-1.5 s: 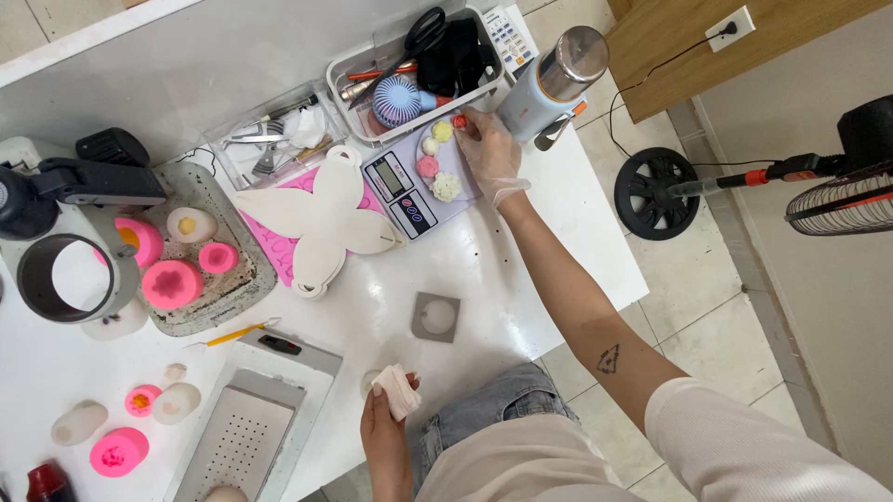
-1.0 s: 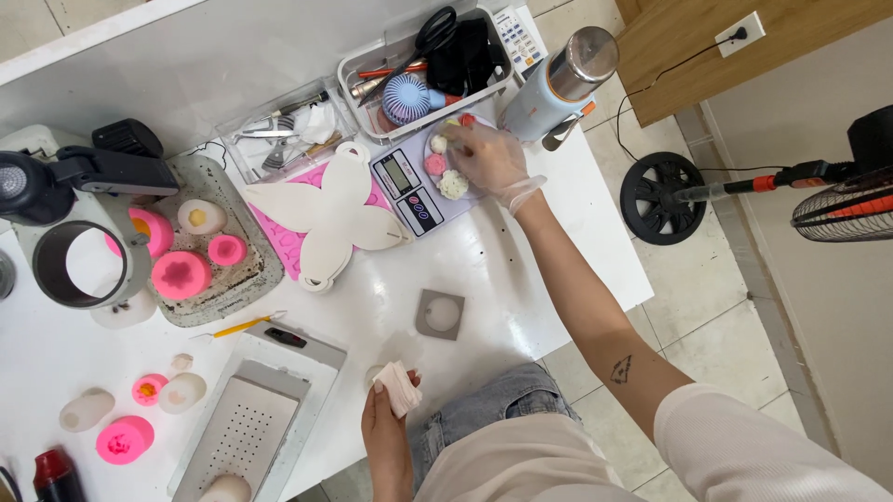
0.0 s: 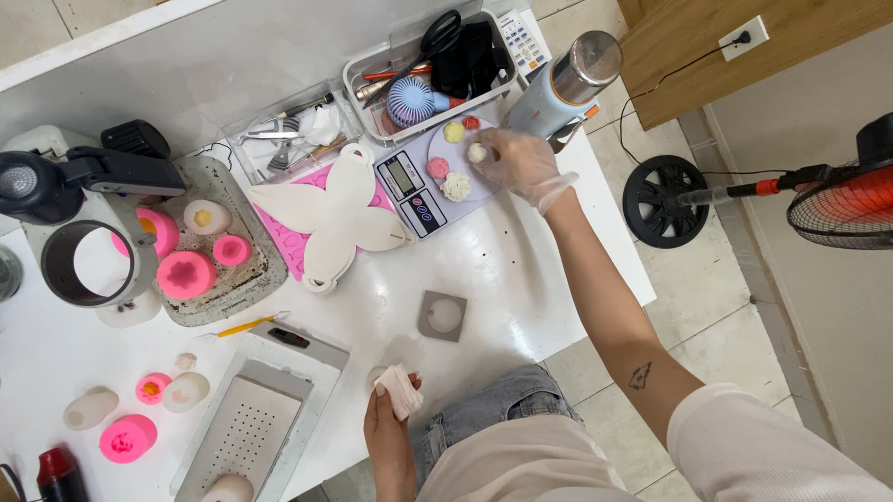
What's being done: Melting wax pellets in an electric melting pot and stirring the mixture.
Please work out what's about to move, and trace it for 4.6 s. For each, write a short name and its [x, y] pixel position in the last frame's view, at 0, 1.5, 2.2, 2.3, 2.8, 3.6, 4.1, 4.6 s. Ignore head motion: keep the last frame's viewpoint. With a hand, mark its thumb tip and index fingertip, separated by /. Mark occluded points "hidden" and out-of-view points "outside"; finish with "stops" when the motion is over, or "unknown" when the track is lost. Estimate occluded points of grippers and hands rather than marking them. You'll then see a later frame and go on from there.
small white wax flower: [477, 153] hidden [495, 164] [495, 162] [486, 133] stops
pink wax flower: [438, 167] [440, 148] stops
right hand: [479, 165]/[477, 139] [433, 153]/[460, 147] [482, 182]/[504, 158] [489, 170]/[503, 159] [480, 140]/[495, 124] [446, 202]/[471, 164] [445, 168]/[458, 143] [440, 169]/[453, 135]

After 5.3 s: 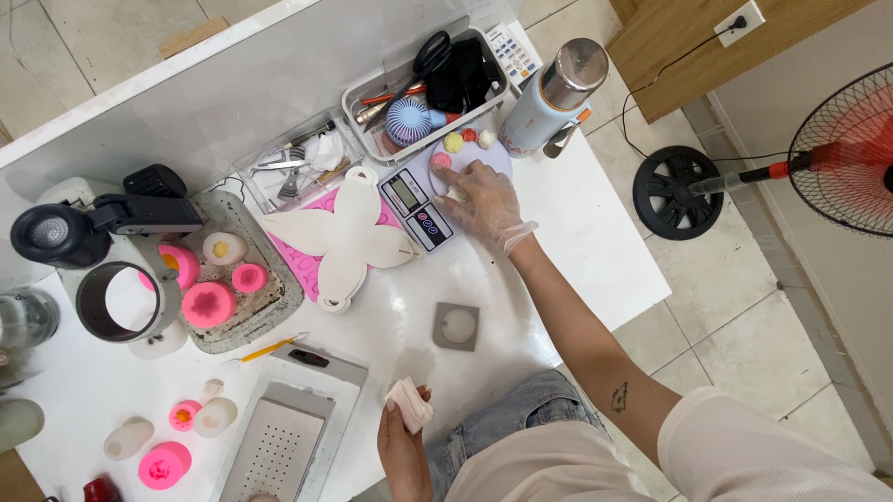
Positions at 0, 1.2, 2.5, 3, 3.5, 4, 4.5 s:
folded white tissue: [409, 404] [410, 404] [414, 409] [442, 409] [421, 438] outside outside
large white wax flower: [458, 194] [493, 169] [555, 106] stops
left hand: [387, 404]/[402, 389] [388, 403]/[403, 388] [392, 409]/[406, 394] [419, 413]/[436, 392] [397, 460]/[411, 414] outside outside
right hand: [439, 201]/[435, 168] [484, 180]/[506, 163] [492, 212]/[514, 186] [500, 277]/[501, 252] [477, 278]/[469, 252] [443, 369]/[428, 332] outside

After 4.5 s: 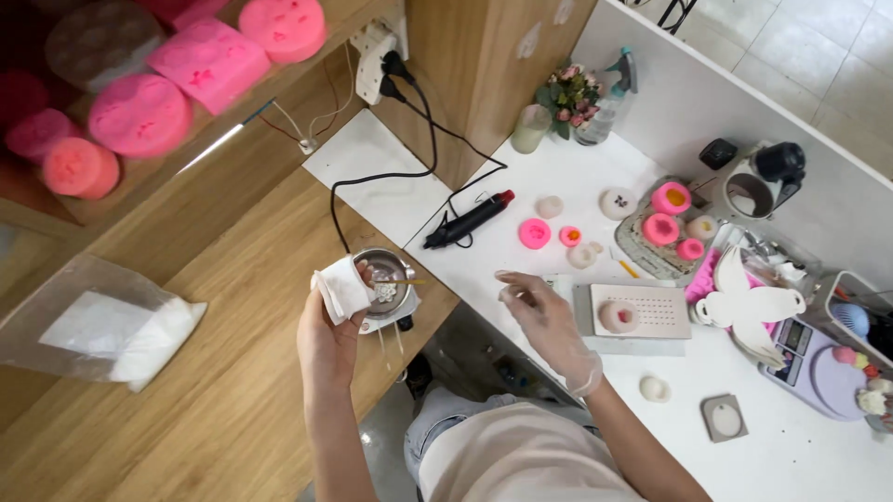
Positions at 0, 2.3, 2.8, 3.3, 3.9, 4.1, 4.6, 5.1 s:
folded white tissue: [343, 289] hidden hidden [467, 283] [468, 283] [467, 283] [469, 280] [480, 272]
right hand: [511, 293]/[508, 275] [644, 213]/[658, 204] [626, 194]/[655, 169] [622, 197]/[650, 169] [623, 199]/[654, 167] [622, 199]/[653, 166] [624, 199]/[658, 165] [658, 209]/[680, 188]

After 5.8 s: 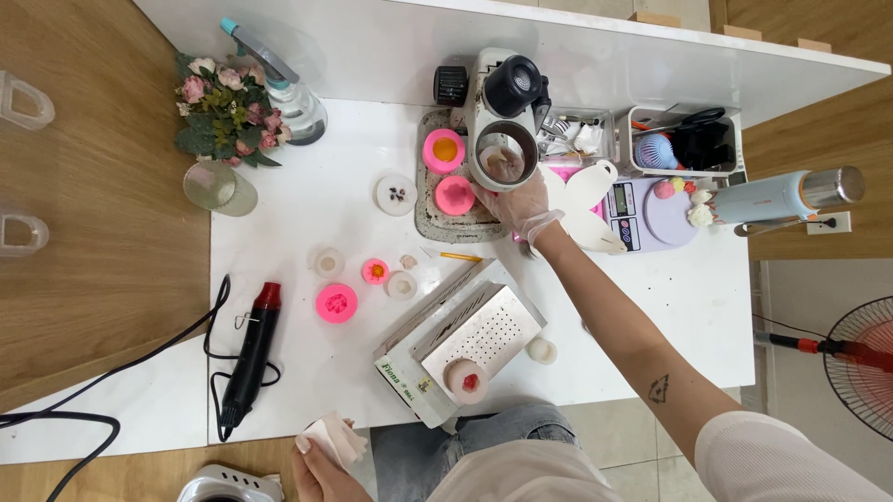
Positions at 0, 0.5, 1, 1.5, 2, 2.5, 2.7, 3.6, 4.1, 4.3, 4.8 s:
folded white tissue: [335, 438] [334, 440] [334, 442] [334, 439] [331, 438] [330, 441] [330, 442] [355, 446] [358, 461] [327, 494] outside
left hand: [297, 440]/[321, 424] [298, 441]/[323, 425] [297, 441]/[321, 425] [299, 440]/[320, 424] [296, 442]/[318, 423] [297, 449]/[317, 427] [295, 447]/[320, 427] [321, 445]/[346, 427] [326, 468]/[349, 443] outside/[310, 470] outside
right hand: [474, 190]/[478, 161] [488, 170]/[503, 156] [487, 173]/[505, 164] [478, 190]/[480, 164] [452, 240]/[456, 205] [450, 241]/[451, 200] [454, 235]/[462, 192] [468, 232]/[481, 206] [477, 230]/[486, 195] [497, 246]/[503, 213] [279, 493]/[270, 468]

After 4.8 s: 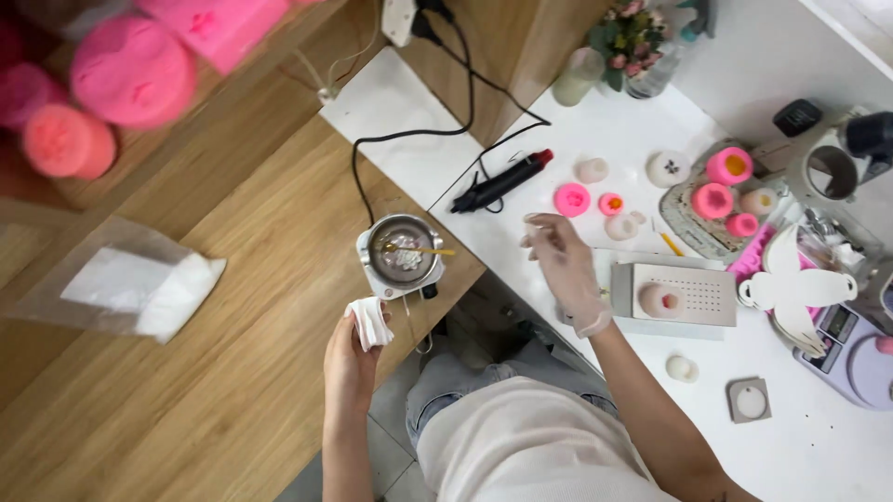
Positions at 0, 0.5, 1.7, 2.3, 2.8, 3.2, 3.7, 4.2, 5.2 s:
folded white tissue: [370, 322] [381, 337] [392, 330] [389, 329] [390, 327] [403, 325] [403, 324] [399, 310] [396, 315]
gold stirring spoon: [419, 250] [381, 259] [382, 256] [374, 252] [382, 249] stops
steel melting pot with wire handle: [403, 251] [403, 251] [365, 256] [352, 259] [352, 259] [352, 259] [356, 254] [359, 256] [362, 257]
left hand: [348, 316]/[371, 303] [362, 334]/[379, 326] [374, 319]/[401, 315] [372, 324]/[391, 323] [372, 323]/[384, 319] [385, 319]/[401, 316] [394, 315]/[415, 312] [393, 297]/[412, 294] [404, 305]/[413, 300]
right hand: [543, 232]/[538, 221] [402, 256]/[417, 251] [389, 247]/[389, 248] [382, 244]/[384, 248] [383, 246]/[384, 247] [387, 243]/[388, 241] stops

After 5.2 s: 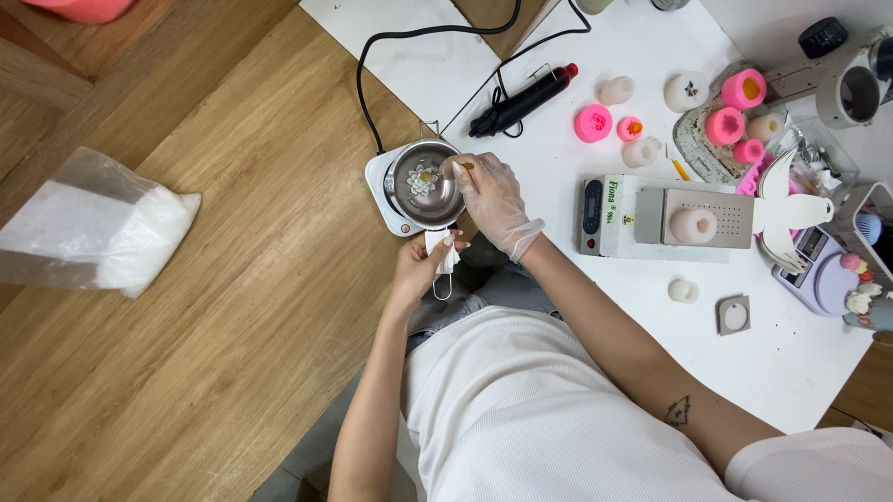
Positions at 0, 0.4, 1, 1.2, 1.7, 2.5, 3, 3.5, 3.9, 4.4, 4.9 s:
folded white tissue: [441, 250] [434, 251] [439, 242] [439, 241] [443, 243] [419, 238] [405, 252] [427, 235] [419, 228] [399, 248] [418, 245]
gold stirring spoon: [441, 173] [445, 171] [444, 166] [444, 166] [440, 167] [427, 152] [421, 172] [463, 168] [448, 187] [405, 220] [418, 209]
steel melting pot with wire handle: [428, 183] [429, 182] [428, 173] [429, 172] [429, 175] [413, 170] [410, 194] [443, 183] [435, 184] [398, 211] [415, 208]
left hand: [451, 239]/[459, 234] [443, 241]/[450, 238] [421, 237]/[439, 239] [420, 234]/[441, 235] [447, 238]/[463, 238] [426, 237]/[435, 244] [412, 251]/[413, 254] [436, 236]/[431, 239] [432, 236]/[430, 240] [410, 250]/[409, 262] [427, 246]/[422, 253]
right hand: [457, 170]/[453, 166] [460, 169]/[455, 165] [461, 170]/[455, 163] [462, 169]/[456, 161] [456, 171]/[449, 165] [442, 153]/[437, 151] [425, 176]/[420, 172] [467, 173]/[459, 170] [460, 178]/[453, 184] [419, 203]/[414, 207] [423, 196]/[424, 201]

